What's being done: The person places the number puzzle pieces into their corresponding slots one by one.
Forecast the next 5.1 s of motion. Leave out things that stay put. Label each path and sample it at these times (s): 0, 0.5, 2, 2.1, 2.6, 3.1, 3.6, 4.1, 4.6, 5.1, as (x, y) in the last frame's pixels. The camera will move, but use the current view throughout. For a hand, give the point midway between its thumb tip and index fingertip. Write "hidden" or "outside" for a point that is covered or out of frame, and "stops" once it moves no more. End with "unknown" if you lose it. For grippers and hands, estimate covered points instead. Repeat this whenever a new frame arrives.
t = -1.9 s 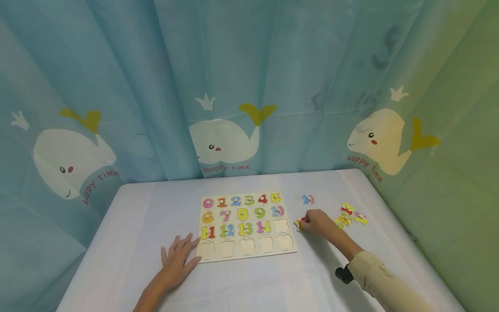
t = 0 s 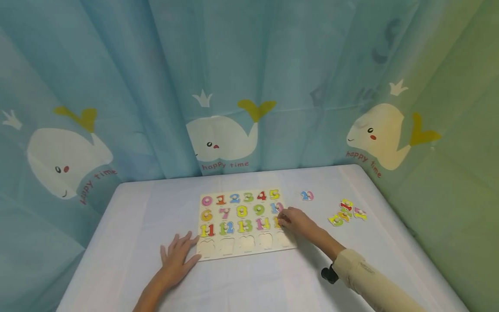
green and orange number 16 puzzle piece: (344, 215) (342, 215) (216, 247) (211, 247) (205, 248) stops
yellow and pink number 17 puzzle piece: (360, 213) (360, 213) (360, 213) (360, 213) (360, 213) (360, 213) (358, 212) (357, 212) (307, 213) (254, 242)
right hand: (281, 221) (345, 214) (217, 248) (212, 246) (205, 248) (265, 213) (360, 211) (361, 214) (309, 215) (258, 242)

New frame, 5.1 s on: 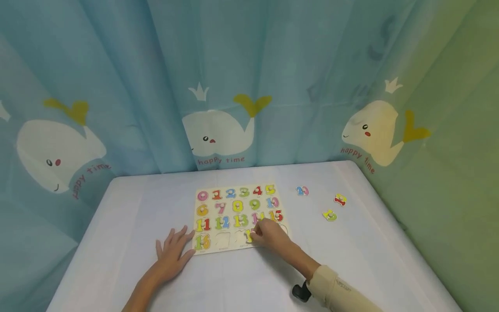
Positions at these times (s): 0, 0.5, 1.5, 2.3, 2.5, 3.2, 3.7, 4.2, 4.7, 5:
yellow and pink number 17 puzzle piece: (250, 236) (221, 240) stops
red and yellow number 18 puzzle piece: (341, 200) (341, 200) (341, 200) (334, 199) (325, 197) (324, 198) (295, 211) (251, 235) (245, 235) (241, 237)
right hand: (254, 236) (224, 241) (316, 208) (338, 201) (331, 200) (326, 200) (297, 212) (254, 235) (248, 235) (242, 238)

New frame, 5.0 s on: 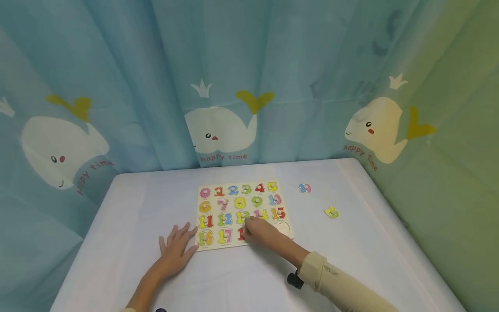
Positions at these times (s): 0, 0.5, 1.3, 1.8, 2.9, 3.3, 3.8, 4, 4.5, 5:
yellow and green number 19 puzzle piece: (331, 212) (331, 212) (331, 212) (295, 217) (263, 231) stops
blue and pink number 20 puzzle piece: (304, 187) (304, 187) (304, 187) (304, 187) (304, 187) (304, 188) (290, 208) (285, 229) (281, 228) (281, 229)
right hand: (245, 235) (266, 220) (335, 216) (298, 219) (281, 202) (307, 189) (292, 210) (287, 227) (282, 229) (281, 232)

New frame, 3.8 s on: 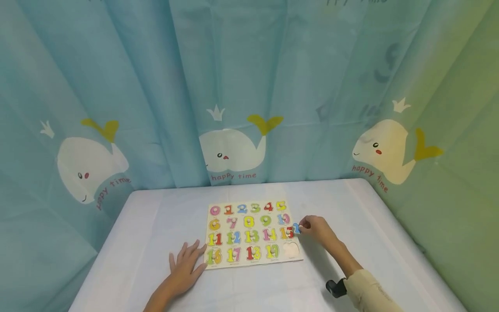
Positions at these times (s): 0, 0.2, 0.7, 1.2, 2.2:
blue and pink number 20 puzzle piece: (299, 228) (294, 250) (290, 248) (290, 249) hidden
right hand: (301, 230) (296, 247) (290, 250) (290, 252) unknown

